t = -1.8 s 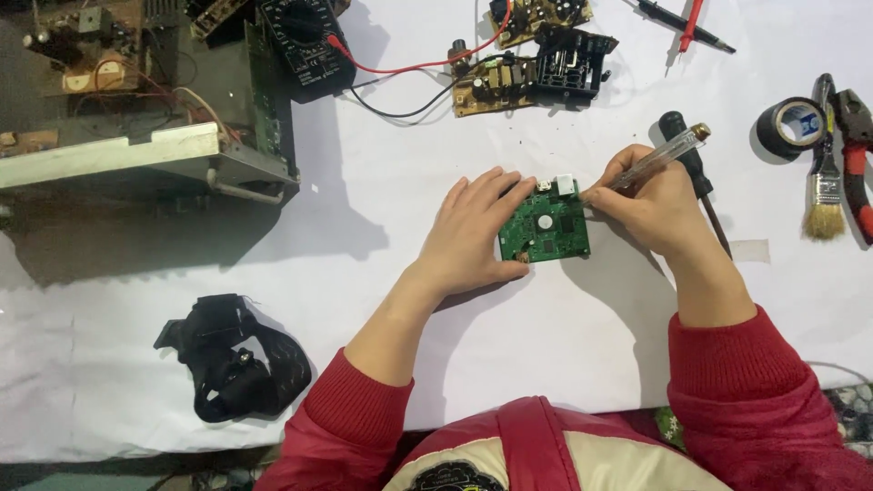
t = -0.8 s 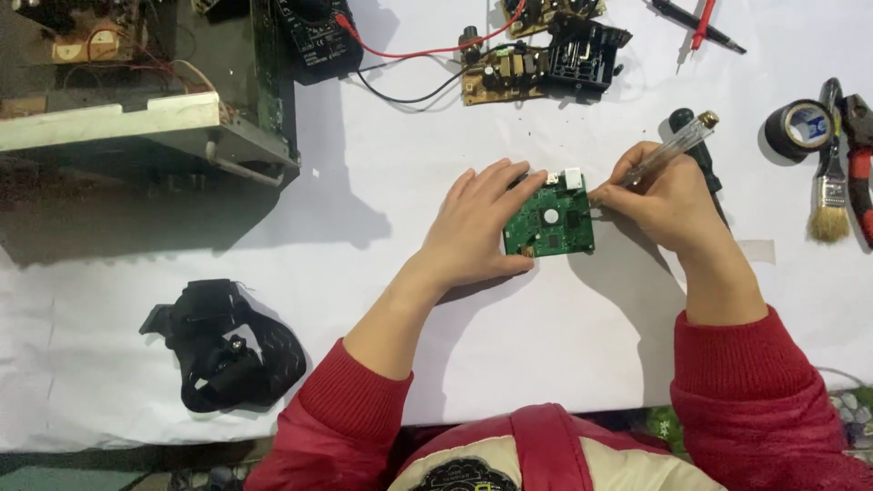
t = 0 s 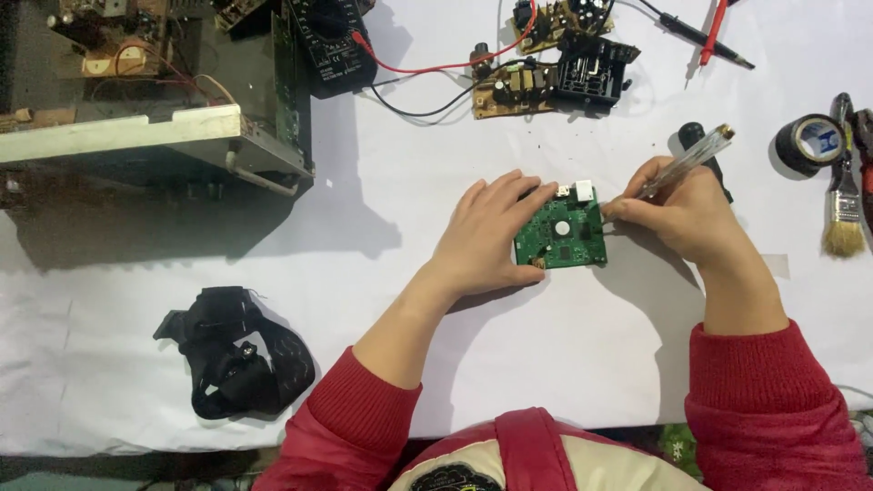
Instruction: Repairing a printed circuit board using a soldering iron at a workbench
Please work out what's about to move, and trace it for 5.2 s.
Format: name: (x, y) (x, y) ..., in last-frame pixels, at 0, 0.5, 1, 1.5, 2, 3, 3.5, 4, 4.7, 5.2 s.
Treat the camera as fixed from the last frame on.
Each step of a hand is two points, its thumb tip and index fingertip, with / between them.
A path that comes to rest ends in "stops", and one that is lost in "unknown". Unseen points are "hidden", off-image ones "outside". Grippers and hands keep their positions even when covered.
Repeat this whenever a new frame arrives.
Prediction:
clear-handled tester screwdriver with brass cap: (679, 166) (685, 163) (672, 172) (661, 179) (663, 181) (663, 182) (653, 188) (667, 175) (666, 181) (665, 189)
right hand: (610, 203)/(630, 198) (613, 199)/(629, 196) (601, 203)/(618, 201) (591, 215)/(602, 207) (595, 213)/(609, 209) (590, 209)/(604, 207) (587, 217)/(598, 212) (594, 201)/(611, 198) (586, 201)/(598, 197) (592, 195)/(607, 189)

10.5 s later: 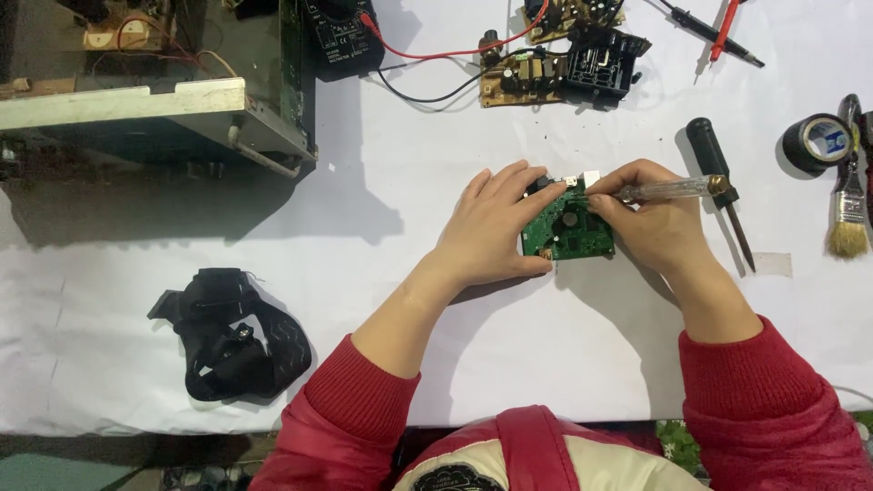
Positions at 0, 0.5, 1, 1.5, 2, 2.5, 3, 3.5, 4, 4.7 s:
clear-handled tester screwdriver with brass cap: (659, 191) (660, 189) (660, 187) (668, 179) (668, 176) (670, 174) (677, 166) (684, 162) stops
right hand: (590, 198)/(597, 188) (590, 197)/(598, 186) (588, 199)/(601, 188) (599, 197)/(611, 191) (598, 196)/(610, 192) (598, 195)/(609, 196) (604, 192)/(615, 192) (613, 187)/(624, 187) (613, 187)/(624, 187) (612, 187)/(625, 178)

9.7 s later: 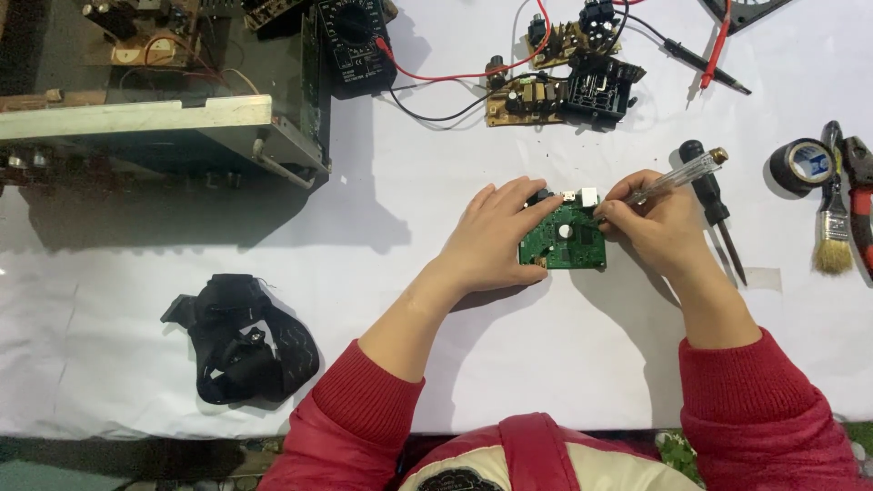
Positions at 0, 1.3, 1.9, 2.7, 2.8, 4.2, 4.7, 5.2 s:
left hand: (543, 275)/(560, 199) (545, 276)/(548, 230) (544, 275)/(548, 230) (544, 276)/(548, 230) (544, 276)/(548, 230) (545, 277)/(546, 224) stops

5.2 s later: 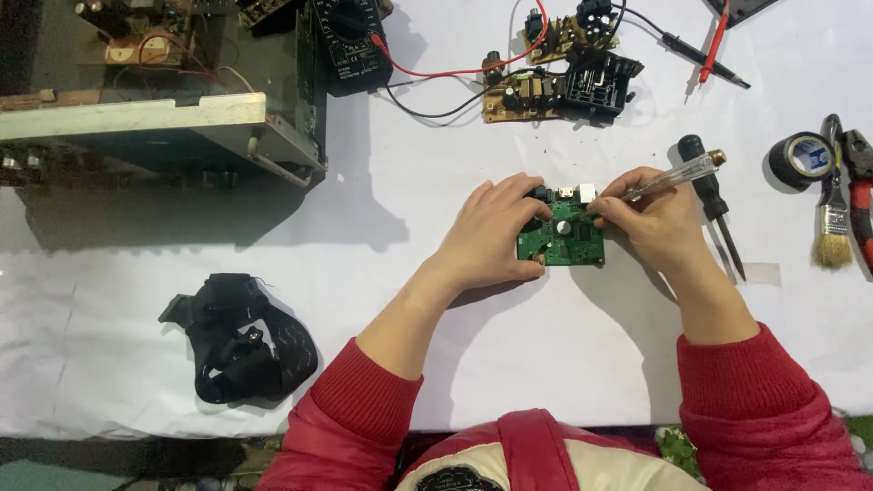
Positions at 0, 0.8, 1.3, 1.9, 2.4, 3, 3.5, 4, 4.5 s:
clear-handled tester screwdriver with brass cap: (663, 180) (660, 171) (653, 182) (648, 168) (651, 169) (658, 168) (644, 167) (638, 177) (638, 191)
left hand: (542, 274)/(546, 218) (545, 267)/(553, 208) (545, 280)/(554, 220) (540, 271)/(551, 208) (539, 270)/(553, 207) (542, 269)/(554, 201) (538, 265)/(553, 195) (535, 269)/(552, 186) (534, 269)/(549, 187)
right hand: (591, 201)/(601, 199) (595, 197)/(604, 191) (606, 208)/(609, 208) (600, 197)/(601, 198) (599, 197)/(603, 197) (602, 197)/(608, 198) (595, 197)/(598, 195) (582, 207)/(591, 197) (572, 220)/(584, 208)

